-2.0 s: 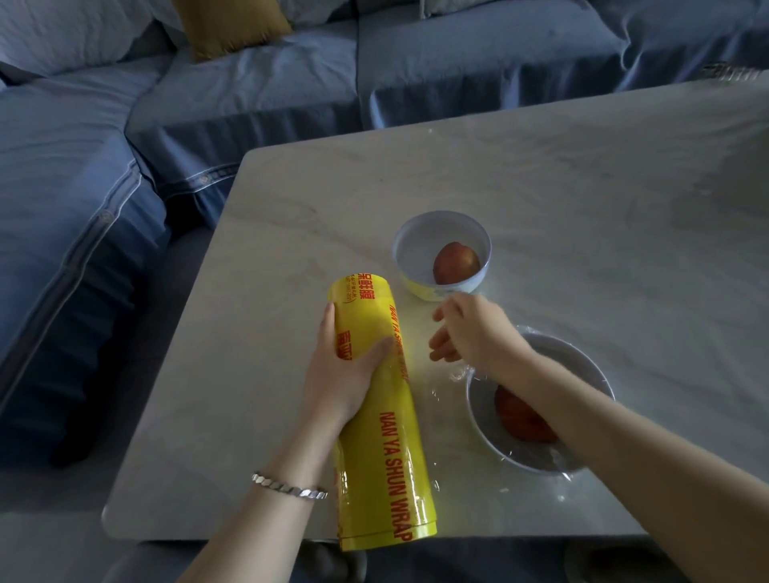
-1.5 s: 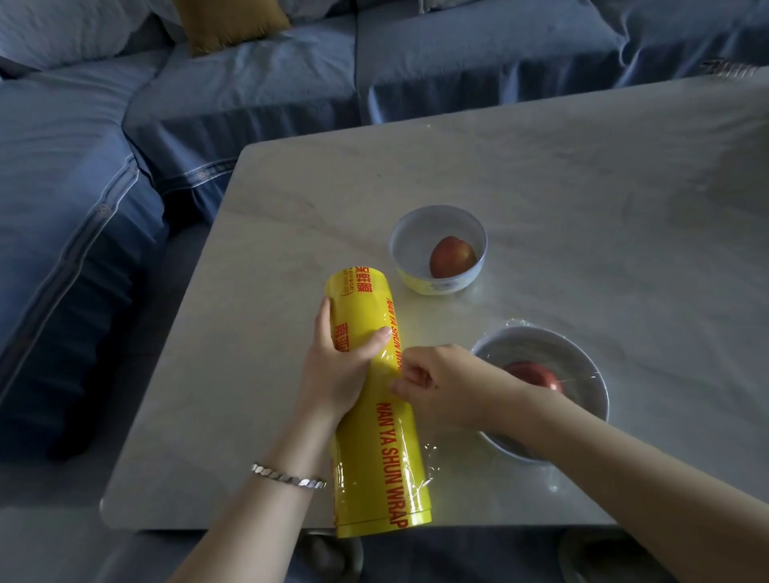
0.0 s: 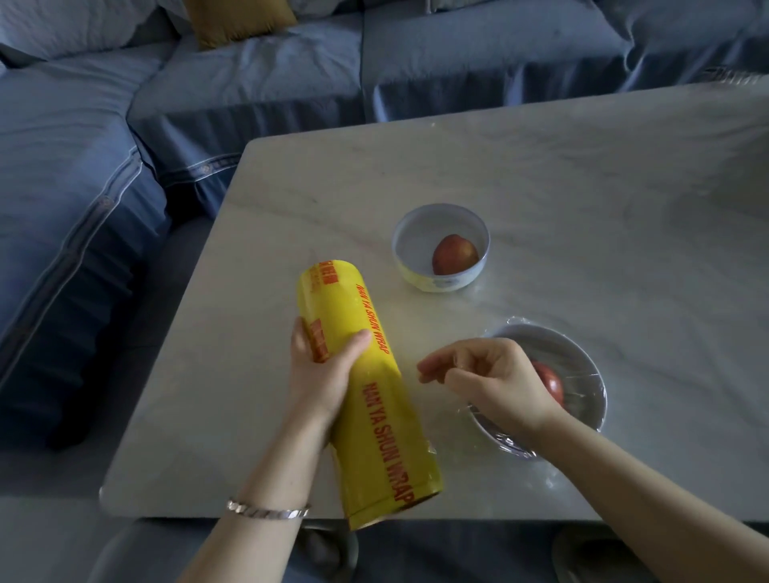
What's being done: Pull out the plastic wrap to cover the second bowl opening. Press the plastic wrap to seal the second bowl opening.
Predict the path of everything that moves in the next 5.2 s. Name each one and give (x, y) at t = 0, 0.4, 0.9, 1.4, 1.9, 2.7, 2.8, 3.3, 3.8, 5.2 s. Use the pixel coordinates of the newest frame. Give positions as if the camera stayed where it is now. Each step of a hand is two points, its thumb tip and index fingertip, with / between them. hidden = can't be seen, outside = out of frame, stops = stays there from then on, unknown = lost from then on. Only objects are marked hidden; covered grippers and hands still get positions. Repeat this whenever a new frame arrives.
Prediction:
yellow plastic wrap roll: (365, 391) (349, 353) (353, 352) (332, 358) (329, 352) (278, 268) (265, 238) (289, 194) stops
larger bowl with a red fruit: (540, 389) (540, 389) (540, 389) (540, 389) (540, 389) (540, 389) (540, 389) (534, 393) (522, 388) (467, 405)
clear plastic wrap sheet: (511, 391) (517, 382) (516, 382) (518, 380) (509, 395) (509, 395) (509, 395) (509, 395) (507, 385) (470, 386)
left hand: (367, 333)/(305, 310) (365, 301)/(295, 278) (371, 303)/(303, 279) (347, 312)/(294, 291) (344, 297)/(334, 287) (245, 218)/(225, 226) (260, 202)/(204, 205) (330, 206)/(246, 186) (442, 331)/(448, 361) (429, 341)/(409, 361)
right hand: (446, 383)/(465, 384) (369, 402)/(401, 399) (403, 384)/(424, 387) (418, 395)/(427, 408) (376, 305)/(404, 272) (417, 335)/(416, 359) (484, 306)/(478, 314) (555, 337)/(538, 338) (552, 338)/(538, 355) (447, 291)/(493, 304)

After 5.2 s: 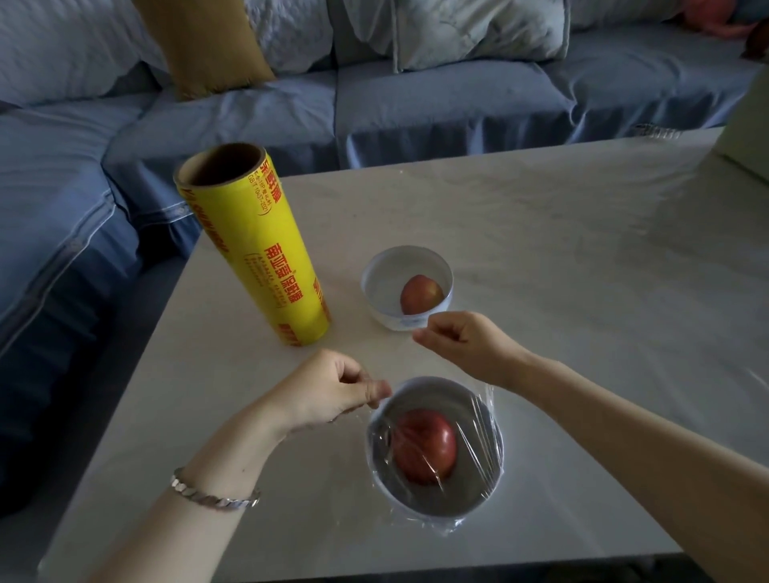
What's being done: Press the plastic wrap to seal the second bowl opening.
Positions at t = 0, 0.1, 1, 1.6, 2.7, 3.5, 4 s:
clear plastic wrap sheet: (435, 427) (435, 426) (432, 430) (430, 427) (425, 432) (442, 436) (454, 425)
left hand: (394, 382)/(374, 404) (380, 373)/(369, 399) (363, 385)/(344, 417) (367, 383)/(360, 412) (349, 393)/(338, 413) (476, 515)/(424, 361) (481, 512)/(429, 371)
right hand: (411, 331)/(454, 344) (414, 335)/(455, 346) (421, 352)/(463, 354) (421, 349)/(447, 354) (414, 337)/(433, 355) (468, 363)/(474, 378) (484, 319)/(486, 332)

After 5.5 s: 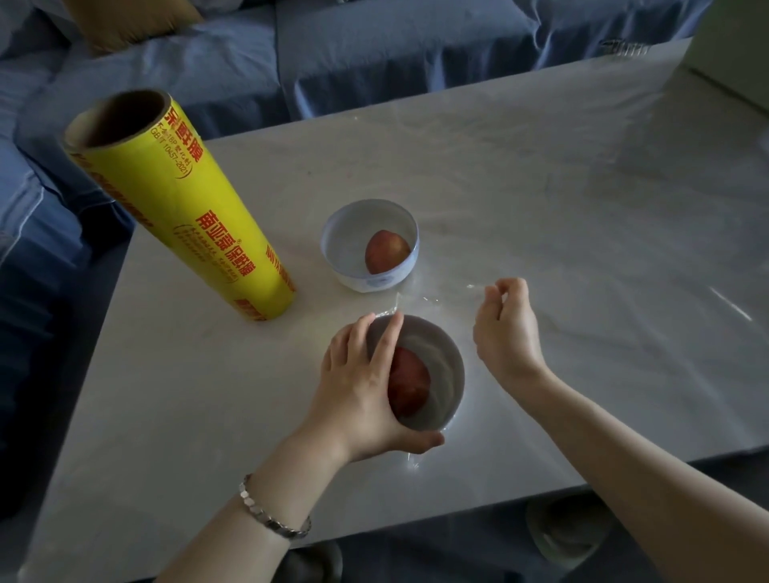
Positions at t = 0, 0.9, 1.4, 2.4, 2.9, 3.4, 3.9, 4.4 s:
larger bowl with a red fruit: (406, 376) (393, 369) (394, 368) (375, 366) stops
clear plastic wrap sheet: (428, 361) (404, 370) (411, 361) (390, 367) (394, 365) (394, 365) (401, 360) (401, 359)
left hand: (441, 436)/(396, 302) (419, 437)/(360, 295) (430, 427)/(383, 292) (418, 430)/(341, 305) (412, 425)/(368, 292) (414, 426)/(368, 293) (414, 422)/(363, 298) (432, 404)/(348, 302)
right hand: (490, 283)/(486, 292) (440, 330)/(436, 347) (466, 291)/(462, 305) (417, 323)/(417, 349) (440, 289)/(435, 299) (408, 307)/(424, 330) (458, 280)/(475, 315) (451, 293)/(447, 330)

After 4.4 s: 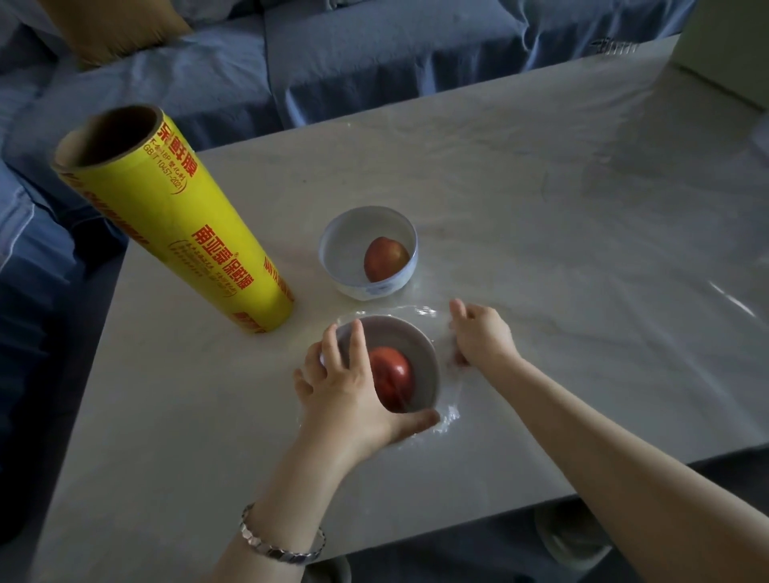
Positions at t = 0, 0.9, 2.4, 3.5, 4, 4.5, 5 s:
larger bowl with a red fruit: (381, 374) (378, 380) (407, 411) (420, 459) (429, 474) (416, 445) (419, 428)
clear plastic wrap sheet: (404, 364) (403, 375) (406, 402) (437, 437) (430, 454) (415, 432) (419, 422)
left hand: (438, 409)/(350, 310) (429, 428)/(365, 302) (365, 327)/(388, 340) (423, 423)/(401, 381) (436, 474)/(423, 382) (399, 420)/(389, 365) (350, 369)/(372, 343)
right hand: (452, 297)/(449, 333) (462, 318)/(458, 346) (464, 378)/(444, 364) (446, 311)/(456, 330) (412, 393)/(424, 404) (411, 454)/(388, 363) (472, 407)/(427, 373)

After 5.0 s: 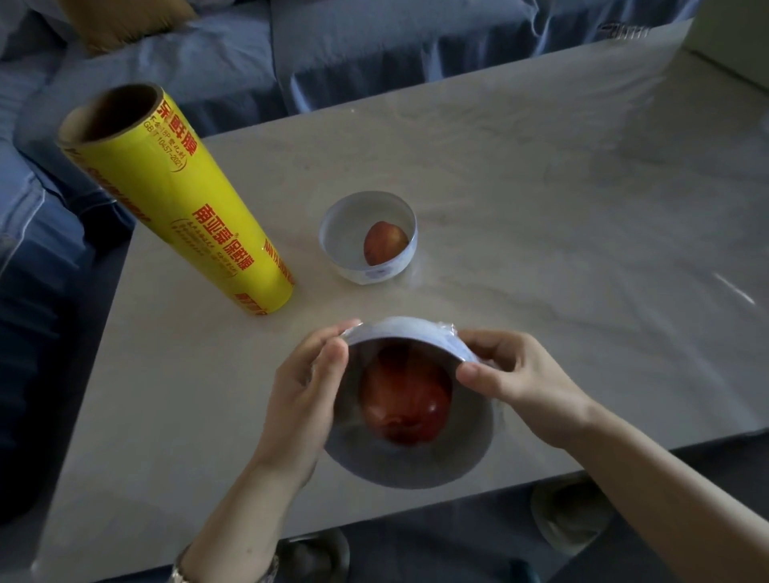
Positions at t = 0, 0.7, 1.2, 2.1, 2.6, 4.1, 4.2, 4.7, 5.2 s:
larger bowl with a red fruit: (408, 403) (410, 427) (404, 433) (411, 463) (417, 460) (407, 431) (407, 430) (406, 441) (408, 458)
clear plastic wrap sheet: (408, 397) (418, 418) (418, 420) (421, 448) (421, 449) (409, 426) (410, 425) (410, 433) (414, 446)
left hand: (342, 344)/(366, 321) (392, 375)/(389, 348) (395, 382)/(389, 354) (412, 423)/(408, 377) (412, 424)/(401, 375) (388, 342)/(406, 337) (385, 342)/(401, 338) (397, 364)/(394, 352) (403, 385)/(398, 366)
right hand: (457, 380)/(419, 351) (451, 344)/(448, 379) (448, 344)/(467, 355) (439, 347)/(435, 375) (400, 361)/(418, 382) (439, 384)/(421, 368) (432, 382)/(418, 363) (422, 357)/(428, 370) (438, 366)/(442, 387)

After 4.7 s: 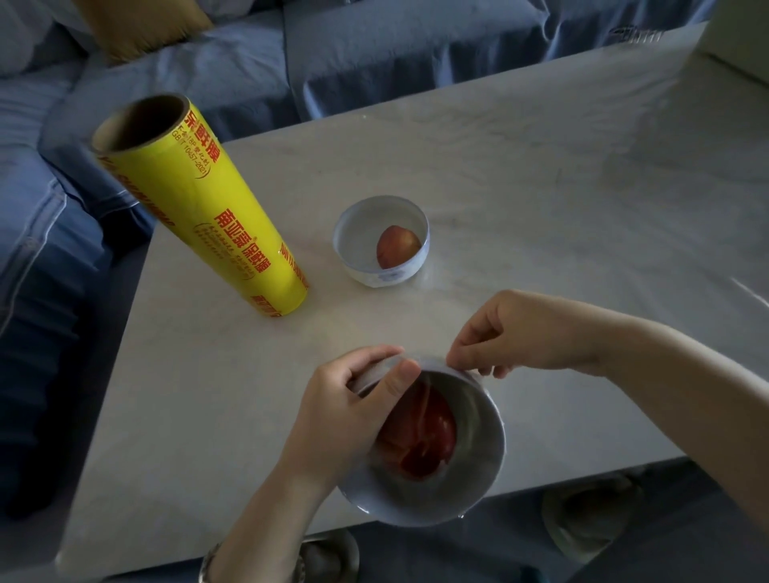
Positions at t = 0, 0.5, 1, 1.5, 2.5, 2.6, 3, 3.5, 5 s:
larger bowl with a red fruit: (421, 441) (424, 457) (426, 464) (425, 444) (422, 425) (420, 428) (427, 411) (439, 440) (417, 424)
clear plastic wrap sheet: (424, 433) (428, 447) (430, 454) (431, 433) (422, 420) (420, 424) (430, 407) (444, 433) (417, 419)
left hand: (413, 365)/(409, 354) (419, 385)/(413, 367) (444, 405)/(428, 374) (421, 388)/(412, 361) (403, 371)/(394, 344) (385, 366)/(390, 341) (364, 333)/(394, 338) (437, 354)/(425, 352) (384, 360)/(394, 342)
right hand: (436, 358)/(442, 372) (451, 368)/(456, 389) (427, 381)/(453, 405) (446, 345)/(460, 353) (451, 349)/(411, 354) (461, 332)/(413, 373) (486, 369)/(437, 350) (425, 331)/(431, 355) (436, 361)/(407, 342)

